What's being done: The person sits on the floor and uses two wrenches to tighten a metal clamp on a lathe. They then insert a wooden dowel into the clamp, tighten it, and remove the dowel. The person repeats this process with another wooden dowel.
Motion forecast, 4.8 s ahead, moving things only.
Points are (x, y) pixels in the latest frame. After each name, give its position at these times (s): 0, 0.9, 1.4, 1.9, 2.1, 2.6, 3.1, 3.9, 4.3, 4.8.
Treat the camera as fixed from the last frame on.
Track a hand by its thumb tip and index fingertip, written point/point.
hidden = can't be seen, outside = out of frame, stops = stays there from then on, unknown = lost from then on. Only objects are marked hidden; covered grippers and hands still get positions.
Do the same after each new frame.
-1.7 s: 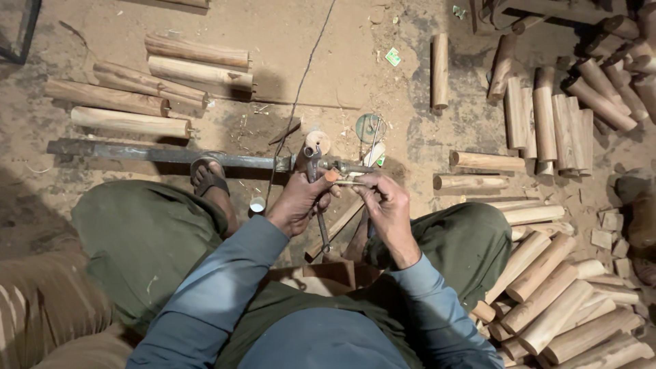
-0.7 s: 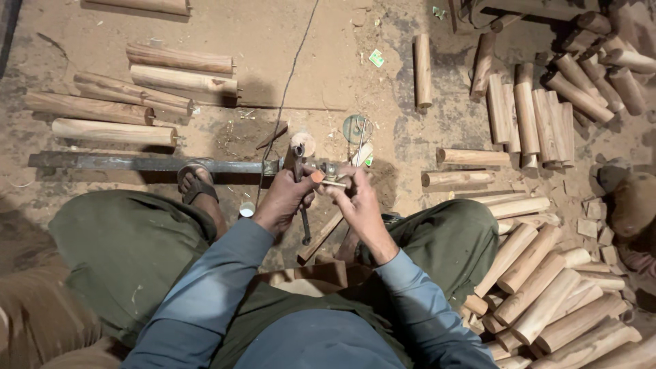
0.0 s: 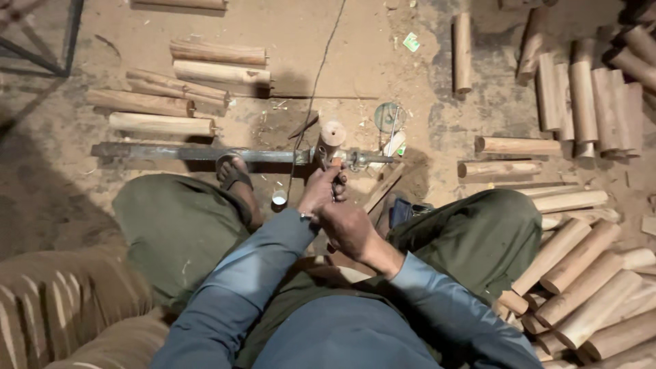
threaded metal bolt with nuts: hidden (331, 200) (334, 194) (356, 172) (359, 173) (356, 173) (360, 171) (359, 172) stops
left hand: (337, 164)/(339, 167) (332, 162)/(335, 166) (337, 159)/(337, 167) (343, 157)/(341, 171) (343, 158)/(339, 171) (350, 163)/(345, 170) (348, 159)/(343, 170) (350, 161)/(350, 174) (344, 157)/(344, 172) (345, 160)/(342, 179)
right hand: (327, 208)/(325, 205) (332, 206)/(331, 203) (341, 195)/(340, 194) (360, 175)/(359, 169) (361, 176)/(360, 169) (364, 171)/(360, 176) (363, 171)/(364, 170) (364, 172)/(363, 175) (360, 177)/(360, 172) (358, 175)/(360, 175)

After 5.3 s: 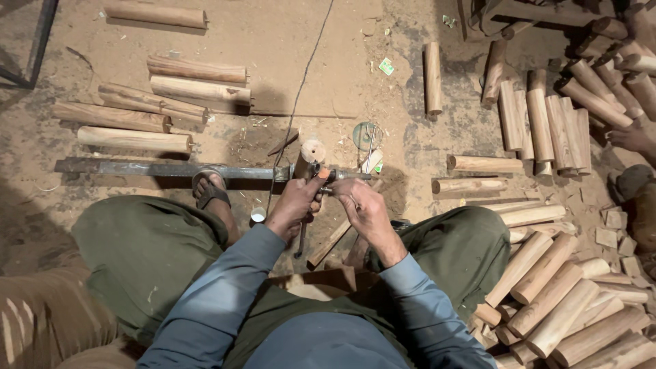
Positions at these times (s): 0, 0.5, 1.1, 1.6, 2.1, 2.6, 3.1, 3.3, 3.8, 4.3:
left hand: (325, 172)/(318, 195) (326, 172)/(318, 196) (327, 174)/(321, 194) (328, 176)/(319, 196) (324, 174)/(315, 195) (325, 175)/(318, 196) (331, 177)/(324, 183) stops

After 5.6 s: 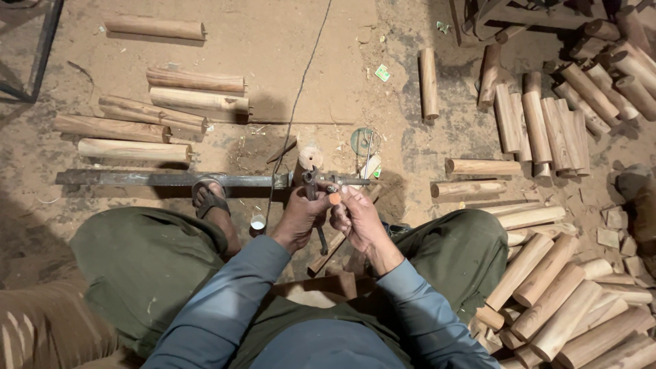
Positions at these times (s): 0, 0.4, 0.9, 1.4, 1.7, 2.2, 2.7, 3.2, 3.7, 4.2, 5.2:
long steel ring wrench: (316, 212) (313, 209) (310, 204) (311, 207) (319, 211) (314, 211) (314, 211) (317, 212) (314, 214) (187, 97) hidden
threaded metal bolt with nuts: (333, 191) (328, 190) (330, 190) (342, 191) (339, 192) (333, 192) (333, 197) (335, 195) (338, 227) (276, 221) hidden
left hand: (336, 197)/(333, 188) (335, 196)/(327, 188) (334, 195)/(326, 186) (326, 189)/(332, 174) (335, 202)/(344, 185) (332, 196)/(331, 184) (333, 198)/(325, 189) (334, 195)/(329, 194) (332, 215)/(337, 212) (178, 45)/(188, 74) (93, 68)/(111, 86)
right hand: (345, 187)/(329, 191) (343, 191)/(339, 189) (341, 193)/(333, 202) (350, 190)/(342, 201) (350, 190)/(334, 186) (345, 194)/(336, 196) (336, 198)/(335, 200) (340, 202)/(332, 201) (350, 222)/(329, 204) (282, 221)/(275, 216) (228, 241)/(228, 233)

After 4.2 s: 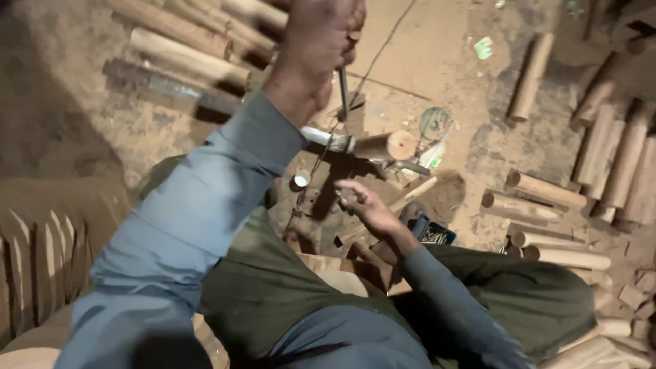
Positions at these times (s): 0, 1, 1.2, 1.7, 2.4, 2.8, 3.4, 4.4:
long steel ring wrench: (340, 51) hidden hidden hidden hidden outside outside (360, 146)
threaded metal bolt with nuts: (339, 196) hidden hidden hidden hidden hidden hidden (405, 145)
left hand: outside/(354, 21) outside/(273, 16) outside/(269, 11) (294, 3)/(301, 4) outside outside (342, 6)/outside (387, 150)/(388, 136)
right hand: (346, 199)/(339, 190) (270, 187)/(272, 179) (288, 177)/(291, 170) (322, 187)/(322, 185) (309, 188)/(306, 190) (313, 187)/(309, 190) (319, 190)/(313, 195) (411, 149)/(415, 142)

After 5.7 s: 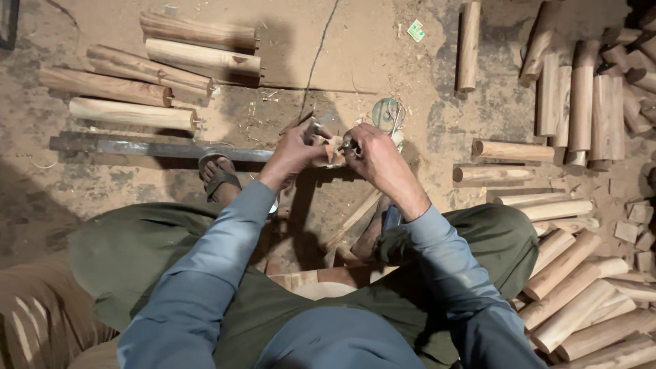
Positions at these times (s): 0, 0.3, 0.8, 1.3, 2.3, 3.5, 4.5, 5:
long steel ring wrench: (300, 152) (309, 156) (308, 158) (309, 155) (318, 150) (312, 191) stops
long rectangular wooden stick: (361, 212) (361, 212) (361, 212) (357, 202) (369, 187) (359, 185) (369, 201) (537, 133)
left hand: (332, 149)/(329, 138) (335, 155)/(335, 143) (337, 152)/(335, 145) (332, 152)/(335, 146) (344, 149)/(337, 142) (316, 162)/(320, 155) (321, 165)/(321, 153) (320, 163)/(322, 160)
right hand: (347, 154)/(348, 143) (344, 153)/(346, 143) (372, 144)/(377, 138) (342, 203)/(345, 206) (363, 235)/(381, 197) (368, 222)/(387, 180) (357, 218)/(383, 188) (406, 239)/(432, 214)

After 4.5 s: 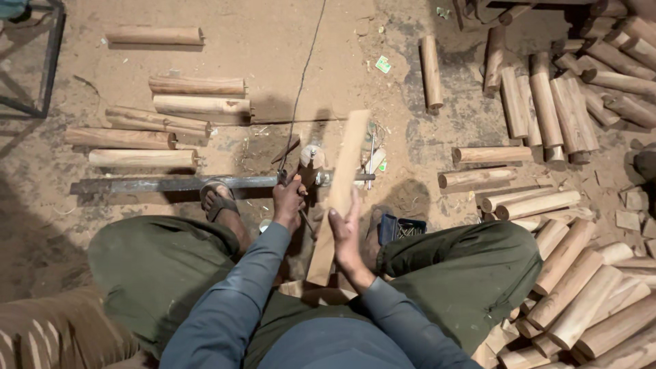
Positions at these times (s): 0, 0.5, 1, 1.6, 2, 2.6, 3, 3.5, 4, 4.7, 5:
long steel ring wrench: (298, 206) (296, 207) (299, 208) (313, 216) (375, 208) (349, 180) (346, 167) (328, 196) (330, 197) (345, 188) (348, 178)
short silver open-ended wrench: hidden hidden hidden (307, 196) (289, 188) (308, 199) (316, 197) stops
threaded metal bolt with nuts: (312, 155) (312, 155) (312, 155) (312, 155) (312, 155) (305, 167) stops
long rectangular wooden stick: (339, 198) (434, 99) (385, 160) (355, 204) stops
left hand: (299, 179)/(299, 171) (298, 178)/(300, 176) (301, 179)/(301, 181) (310, 189)/(316, 185) (293, 181)/(295, 174) (310, 190)/(304, 168) (317, 182)/(308, 164) (318, 179)/(309, 161) (300, 172)/(313, 166) (288, 171)/(311, 166) (290, 170)/(316, 170)
right hand: (330, 213)/(350, 185) (358, 208)/(375, 182) (361, 195)/(373, 187) (329, 221)/(321, 221) (370, 197)/(355, 192) (338, 176)/(334, 173) (335, 166)/(331, 164) (323, 185)/(319, 174) (338, 209)/(335, 201) (348, 190)/(350, 193) (350, 180)/(350, 183)

